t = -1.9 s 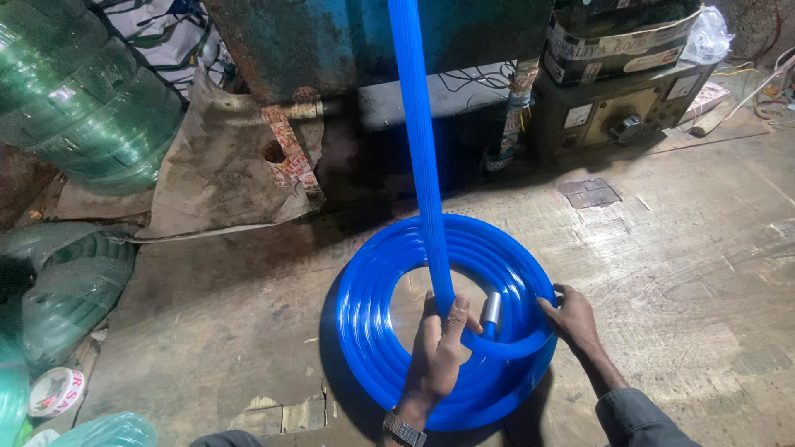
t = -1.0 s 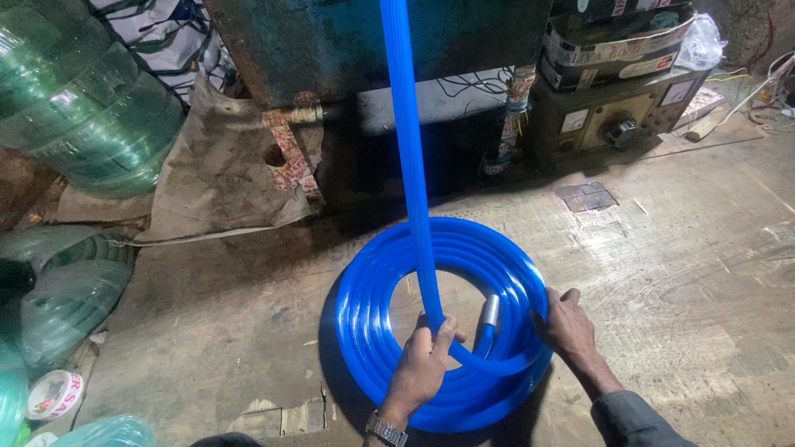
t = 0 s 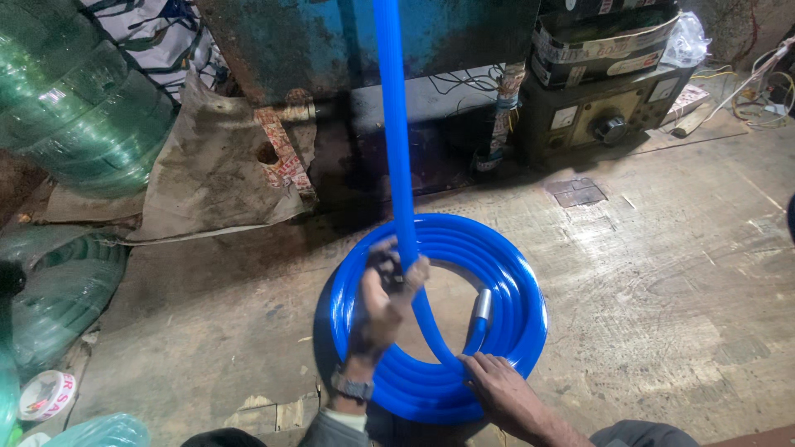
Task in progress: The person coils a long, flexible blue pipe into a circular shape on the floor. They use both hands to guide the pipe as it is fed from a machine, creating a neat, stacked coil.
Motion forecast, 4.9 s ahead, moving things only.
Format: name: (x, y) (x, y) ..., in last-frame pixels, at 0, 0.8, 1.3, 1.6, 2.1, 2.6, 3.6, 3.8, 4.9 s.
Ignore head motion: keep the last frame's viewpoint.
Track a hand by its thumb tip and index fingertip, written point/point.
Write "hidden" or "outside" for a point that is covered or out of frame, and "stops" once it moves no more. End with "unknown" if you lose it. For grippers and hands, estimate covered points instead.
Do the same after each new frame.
left hand: (421, 270)/(404, 241) (352, 274)/(363, 275) (348, 286)/(361, 290) (354, 297)/(369, 305) (355, 304)/(369, 316) (355, 314)/(367, 330) (353, 316)/(361, 321) (351, 316)/(356, 330) (332, 275)/(325, 265)
right hand: (466, 384)/(456, 359) (503, 373)/(476, 356) (503, 385)/(475, 361) (505, 392)/(484, 375) (501, 391)/(477, 380) (480, 396)/(466, 389) (408, 404)/(401, 379) (411, 402)/(409, 387) (370, 375)/(372, 358)

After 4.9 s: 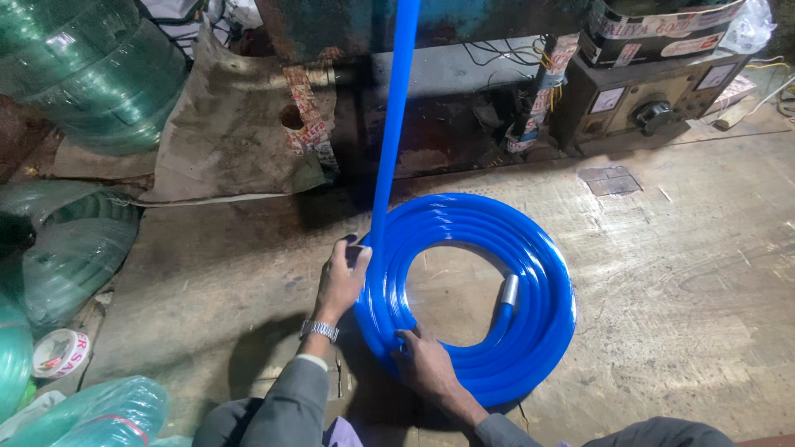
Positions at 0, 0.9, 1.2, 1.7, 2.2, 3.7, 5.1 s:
left hand: (366, 249)/(355, 238) (376, 268)/(361, 259) (376, 270)/(364, 259) (377, 278)/(365, 259) (379, 277)/(364, 253) (375, 273)/(380, 249) (373, 279)/(378, 255)
right hand: (396, 352)/(397, 335) (394, 355)/(394, 338) (385, 350)/(387, 321) (386, 350)/(385, 326) (472, 391)/(475, 372) (442, 75)/(446, 60) (495, 154)/(518, 138)

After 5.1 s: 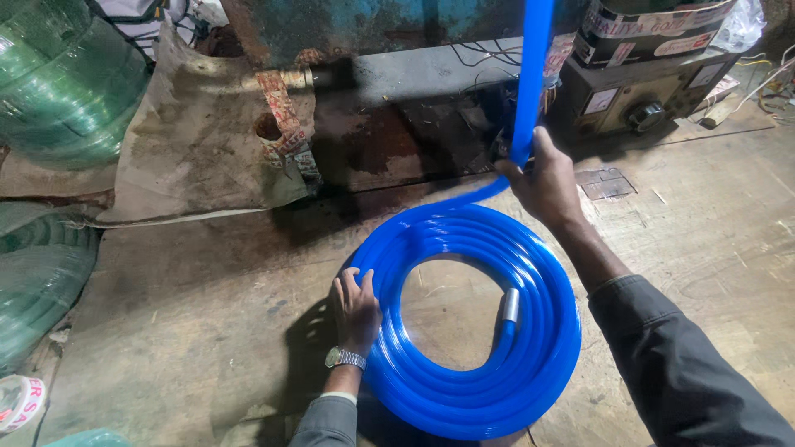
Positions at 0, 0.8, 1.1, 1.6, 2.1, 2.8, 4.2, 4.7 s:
blue flexible pipe: (442, 236) (443, 234) (444, 235) (448, 234) (451, 235) (464, 242) (478, 251) (475, 252)
left hand: (366, 300)/(370, 274) (363, 285)/(367, 270) (355, 284)/(364, 265) (373, 272)/(381, 258) (373, 271)/(381, 254) (538, 31)/outside (474, 170)/(497, 159) (454, 203)/(480, 203)
right hand: (498, 165)/(523, 147) (498, 185)/(521, 169) (499, 191)/(523, 178) (518, 172)/(535, 147) (525, 201)/(546, 187) (506, 236)/(516, 221) (512, 287)/(522, 260) (538, 276)/(541, 263)

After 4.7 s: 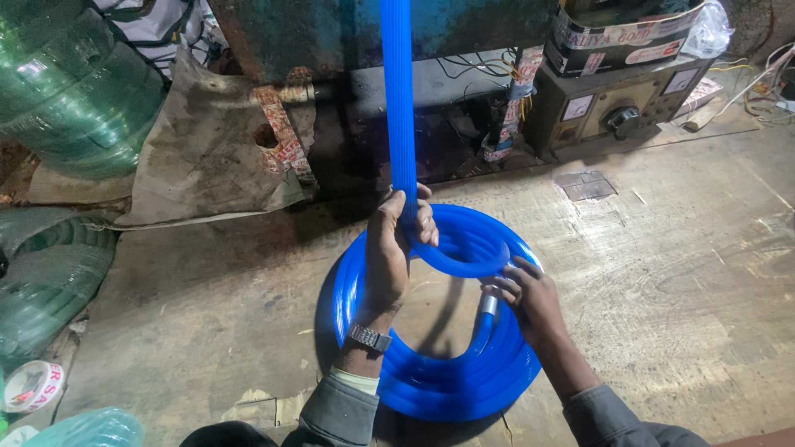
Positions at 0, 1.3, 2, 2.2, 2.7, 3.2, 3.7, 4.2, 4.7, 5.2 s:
left hand: (402, 191)/(428, 193) (423, 95)/(385, 44) (387, 171)/(406, 153) (401, 184)/(421, 168) (407, 213)/(427, 199) (416, 235)/(437, 225) (424, 255)/(443, 249) (417, 269)/(437, 266) (414, 281)/(432, 284) (406, 291)/(425, 299)
right hand: (501, 266)/(510, 255) (487, 292)/(498, 287) (516, 297)/(523, 280) (520, 299)/(532, 277) (518, 296)/(534, 275) (521, 295)/(542, 286) (524, 307)/(540, 292) (521, 312)/(527, 288) (522, 311)/(528, 290) (480, 363)/(464, 336)

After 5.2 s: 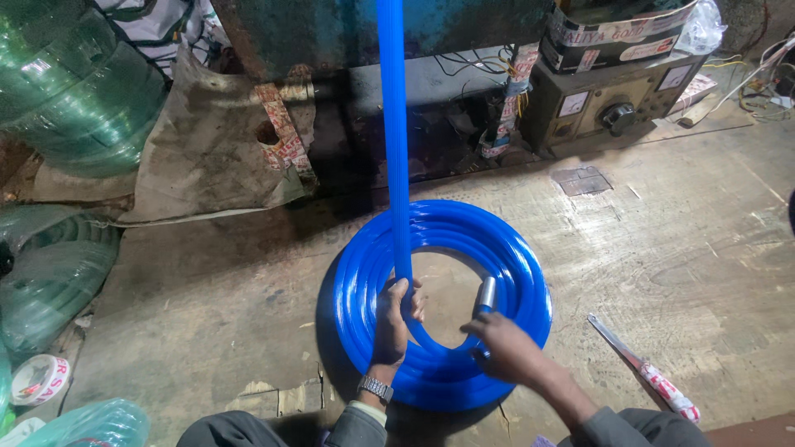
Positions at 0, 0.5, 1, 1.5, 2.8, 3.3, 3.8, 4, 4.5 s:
left hand: (402, 281)/(420, 289) (397, 283)/(411, 297) (399, 240)/(390, 235) (361, 260)/(367, 261) (362, 272)/(367, 273) (364, 276)/(365, 282) (366, 280)/(361, 287) (366, 282)/(359, 282) (365, 287)/(342, 269)
right hand: (476, 353)/(460, 327) (476, 358)/(465, 350) (482, 364)/(469, 357) (495, 375)/(471, 360) (452, 383)/(452, 370) (452, 381)/(452, 371) (405, 373)/(405, 355) (407, 370)/(410, 366) (418, 378)/(428, 371)

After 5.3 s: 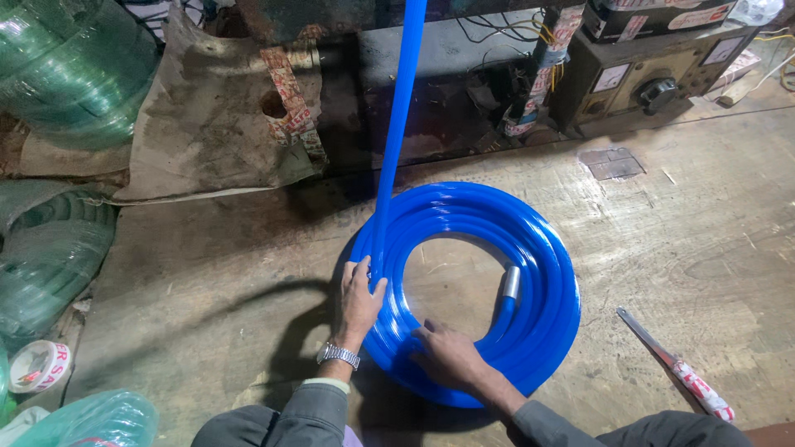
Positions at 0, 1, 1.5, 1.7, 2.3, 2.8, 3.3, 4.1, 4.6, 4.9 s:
left hand: (384, 279)/(369, 256) (381, 282)/(379, 258) (380, 280)/(381, 258) (380, 280)/(381, 259) (379, 281)/(382, 259) (376, 280)/(380, 265) (380, 282)/(382, 266) (379, 282)/(380, 266) (372, 282)/(375, 268) (383, 291)/(382, 274)
right hand: (413, 355)/(417, 338) (424, 270)/(426, 264) (399, 3)/outside (408, 32)/(416, 15) (509, 100)/(532, 91) (499, 135)/(519, 115) (510, 156)/(533, 141) (500, 177)/(524, 164) (506, 185)/(522, 173) (512, 182)/(527, 159)

